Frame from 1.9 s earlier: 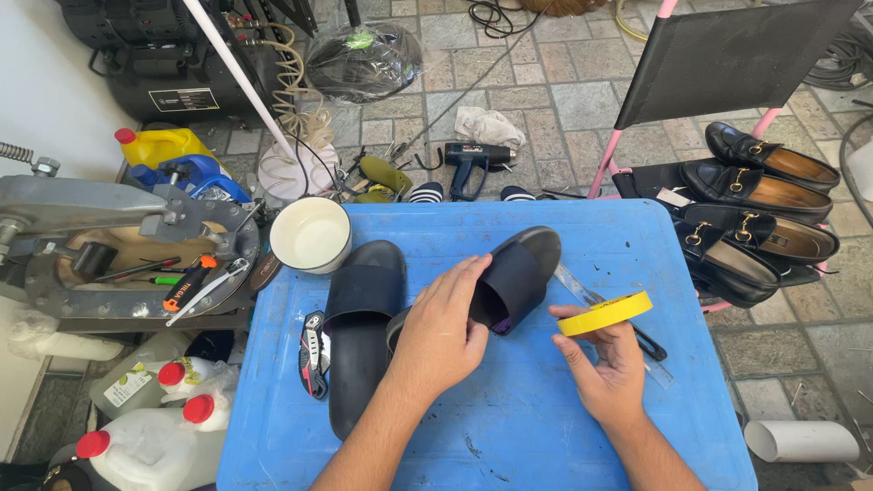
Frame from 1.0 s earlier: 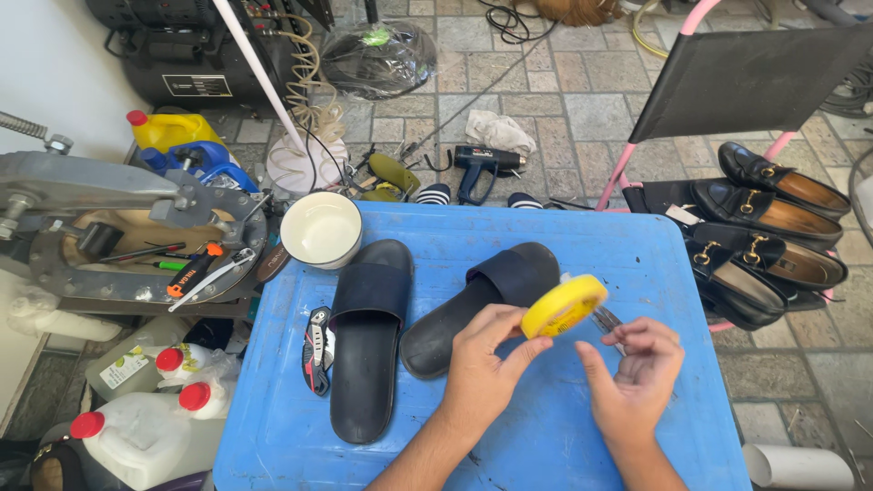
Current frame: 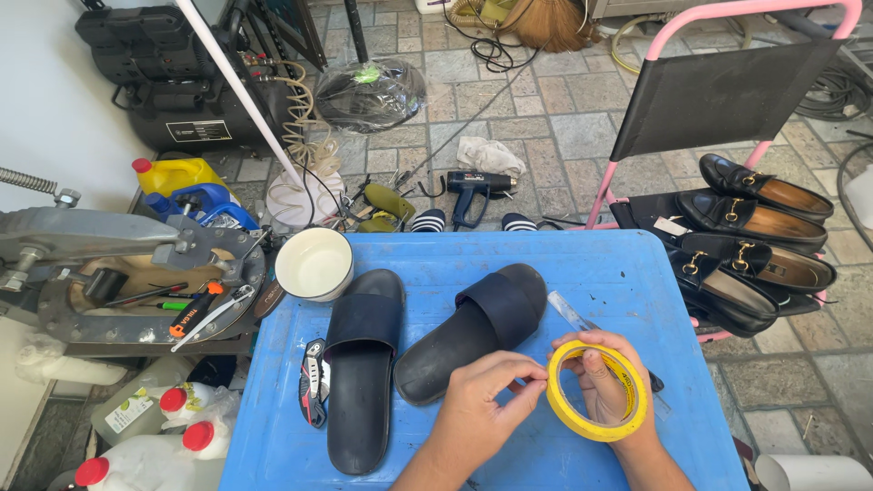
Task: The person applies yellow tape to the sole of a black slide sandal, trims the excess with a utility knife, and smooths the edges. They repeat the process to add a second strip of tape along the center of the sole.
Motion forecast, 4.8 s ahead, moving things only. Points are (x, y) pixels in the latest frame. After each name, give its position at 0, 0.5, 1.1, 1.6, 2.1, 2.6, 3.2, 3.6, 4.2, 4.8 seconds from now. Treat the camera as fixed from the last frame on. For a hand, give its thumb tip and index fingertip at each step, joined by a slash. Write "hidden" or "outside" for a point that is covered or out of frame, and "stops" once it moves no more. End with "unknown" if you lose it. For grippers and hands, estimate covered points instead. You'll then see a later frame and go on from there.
black slide sandal: (472, 333) (472, 333) (487, 327) (511, 364) (515, 361) stops
yellow tape roll: (596, 390) (591, 376) (629, 365) (636, 403) (620, 410) (597, 420) (606, 424) (607, 431) (626, 414) (627, 401)
left hand: (541, 389)/(541, 375) (533, 392)/(524, 388) (491, 333)/(473, 301) (500, 395)/(509, 373) (557, 427)/(528, 399) (519, 407)/(512, 404) (516, 403)/(507, 406) stops
right hand: (594, 356)/(584, 337) (584, 342)/(580, 329) (614, 334)/(612, 319) (625, 364)/(629, 357) (617, 369)/(623, 361) (608, 375)/(594, 367) (605, 392)/(613, 373) (596, 411)/(606, 383) (633, 402)/(644, 386) (652, 419)/(646, 391)

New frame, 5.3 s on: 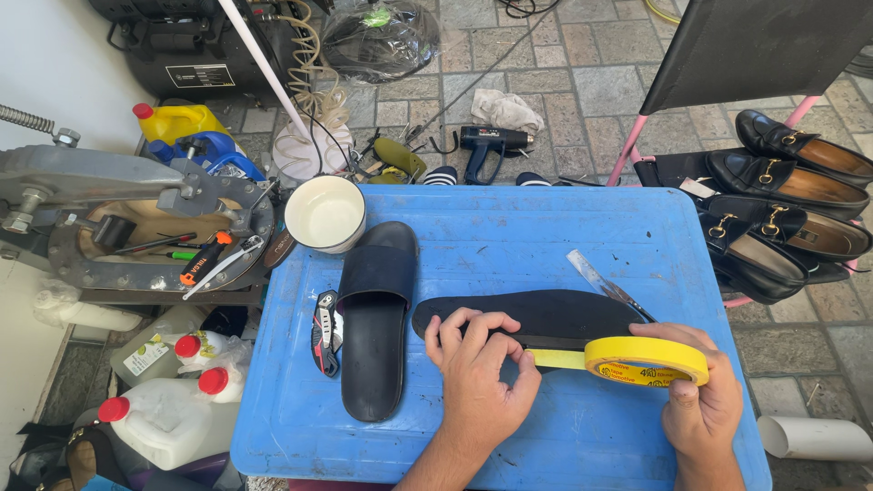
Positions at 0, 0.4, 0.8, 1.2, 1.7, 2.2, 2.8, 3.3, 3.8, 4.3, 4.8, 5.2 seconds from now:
yellow tape roll: (647, 361) (646, 365) (647, 367) (648, 367) (648, 368) (647, 367) (649, 370) (646, 383) (650, 389) (653, 388) stops
left hand: (527, 362)/(517, 366) (526, 362)/(516, 369) (526, 363)/(516, 370) (525, 363)/(516, 369) (525, 361)/(515, 369) (525, 359)/(511, 376) (537, 359)/(538, 330) stops
right hand: (678, 379)/(667, 355) (678, 380)/(666, 354) (679, 382)/(670, 356) (682, 384)/(671, 356) (681, 385)/(668, 358) (676, 381)/(667, 357) (675, 381)/(669, 358) (671, 406)/(672, 375) (666, 406)/(680, 380) (676, 409)/(684, 381) (675, 389)/(691, 387) (677, 385)/(696, 384)

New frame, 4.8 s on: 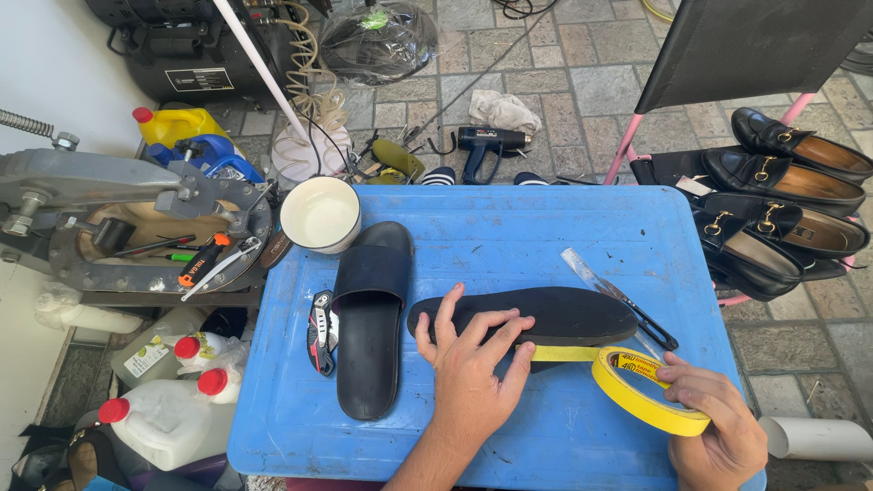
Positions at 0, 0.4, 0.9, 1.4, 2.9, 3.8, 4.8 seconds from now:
yellow tape roll: (651, 390) (654, 388) (659, 384) (662, 386) (686, 397) (699, 394) (645, 378)
left hand: (529, 349)/(531, 326) (528, 349)/(530, 326) (534, 353)/(535, 323) (554, 357)/(534, 323) (578, 351)/(549, 329) (596, 351)/(566, 313) (603, 358)/(601, 351)
right hand: (669, 387)/(685, 385) (670, 383)/(689, 383) (670, 399)/(684, 382) (665, 399)/(689, 386) (681, 399)/(691, 383) (680, 398)/(702, 383) (646, 424)/(644, 403)

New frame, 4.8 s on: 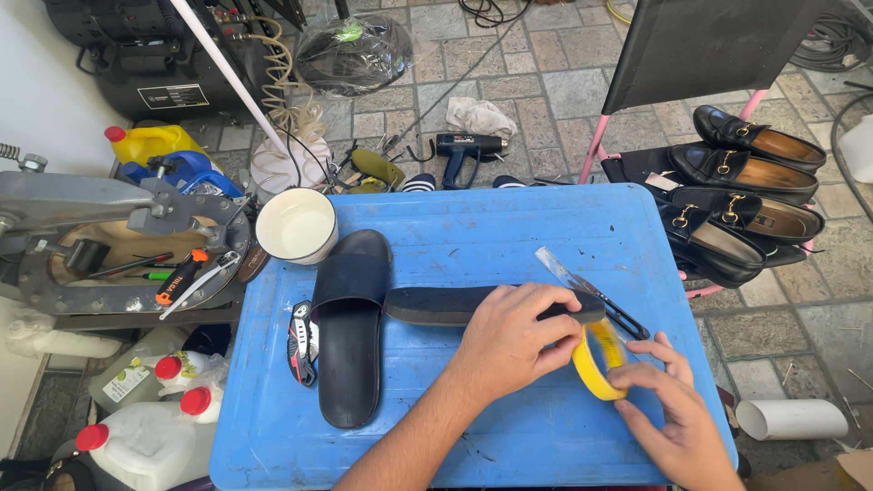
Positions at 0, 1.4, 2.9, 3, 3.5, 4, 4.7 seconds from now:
black slide sandal: (494, 307) (495, 298) (491, 299) (491, 299) (495, 290) (475, 269) (466, 293)
yellow tape roll: (600, 357) (607, 343) hidden (577, 345) stops
black thread snips: (610, 307) (610, 307) (610, 307) (610, 307) (610, 307) (589, 284) (521, 255)
left hand: (572, 345)/(569, 338) (572, 329)/(567, 322) (524, 348)/(571, 287) (517, 347)/(565, 287) (454, 311)/(472, 274) (473, 333)/(450, 304) (490, 334)/(465, 232)
right hand: (619, 407)/(616, 387) (563, 365)/(584, 345) (566, 324)/(590, 317) (569, 322)/(594, 311) (614, 294)/(615, 279) (595, 296)/(607, 289) (526, 273)/(524, 244)

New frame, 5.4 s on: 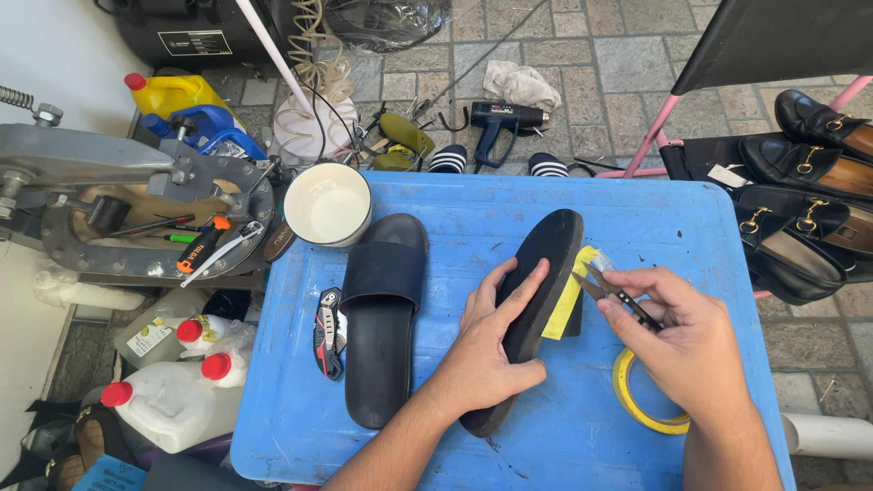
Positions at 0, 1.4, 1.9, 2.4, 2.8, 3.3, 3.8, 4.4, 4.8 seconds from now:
black slide sandal: (527, 319) (526, 321) (526, 322) (528, 319) (515, 326) (530, 335) (522, 332) (525, 328) (501, 331)
black thread snips: (618, 296) (583, 378) (584, 381) (651, 356) (631, 381) (648, 332) (634, 321) (613, 355) (582, 394)
left hand: (537, 373)/(548, 265) (538, 371)/(547, 265) (535, 373)/(549, 267) (522, 372)/(545, 266) (505, 375)/(541, 282) (512, 390)/(556, 296) (514, 381)/(547, 287) (526, 374)/(542, 280) (514, 347)/(523, 269)
right hand: (608, 309)/(610, 281) (580, 374)/(579, 343) (581, 368)/(582, 337) (641, 340)/(633, 309) (613, 360)/(617, 313) (592, 317)/(603, 317) (603, 293)/(600, 295) (580, 342)/(614, 309) (594, 365)/(604, 322)

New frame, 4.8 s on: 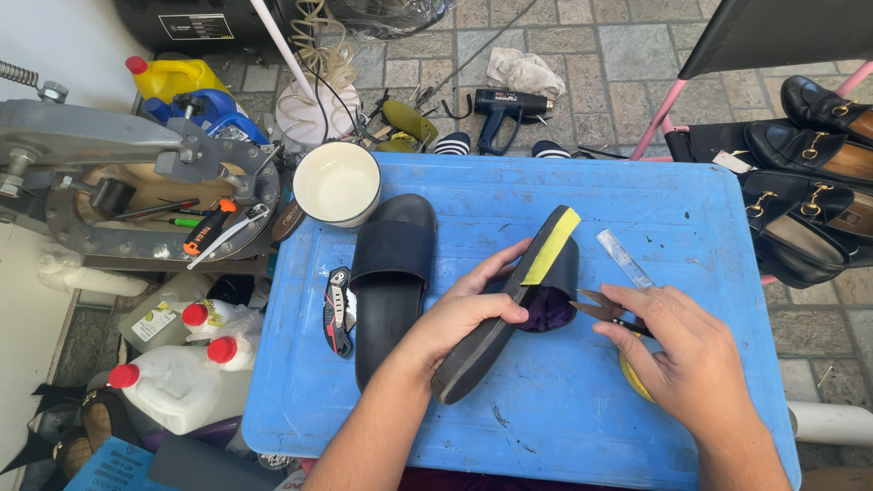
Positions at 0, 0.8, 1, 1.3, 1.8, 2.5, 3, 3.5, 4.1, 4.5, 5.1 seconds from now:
black slide sandal: (509, 301) (519, 291) (519, 290) (520, 291) (521, 290) (522, 291) (518, 288) (528, 288) (517, 293) (509, 292) (504, 321)
black thread snips: (612, 315) (574, 291) (574, 291) (574, 292) (573, 294) (572, 296) (581, 312) (582, 346) (691, 277) (679, 279) (631, 254)
left hand: (522, 316)/(531, 242) (540, 327)/(538, 235) (540, 327)/(540, 235) (539, 327)/(540, 235) (541, 329)/(542, 236) (541, 329)/(543, 238) (539, 324)/(538, 233) (537, 333)/(551, 246) (517, 336)/(540, 246) (512, 326)/(524, 239) (528, 347)/(508, 244)
right hand: (601, 333)/(611, 291) (581, 306)/(578, 277) (582, 306)/(579, 278) (586, 306)/(579, 281) (583, 306)/(578, 280) (581, 308)/(578, 282) (584, 326)/(584, 295) (573, 338)/(551, 302) (678, 274)/(684, 274) (663, 265)/(667, 267) (614, 256)/(616, 242)

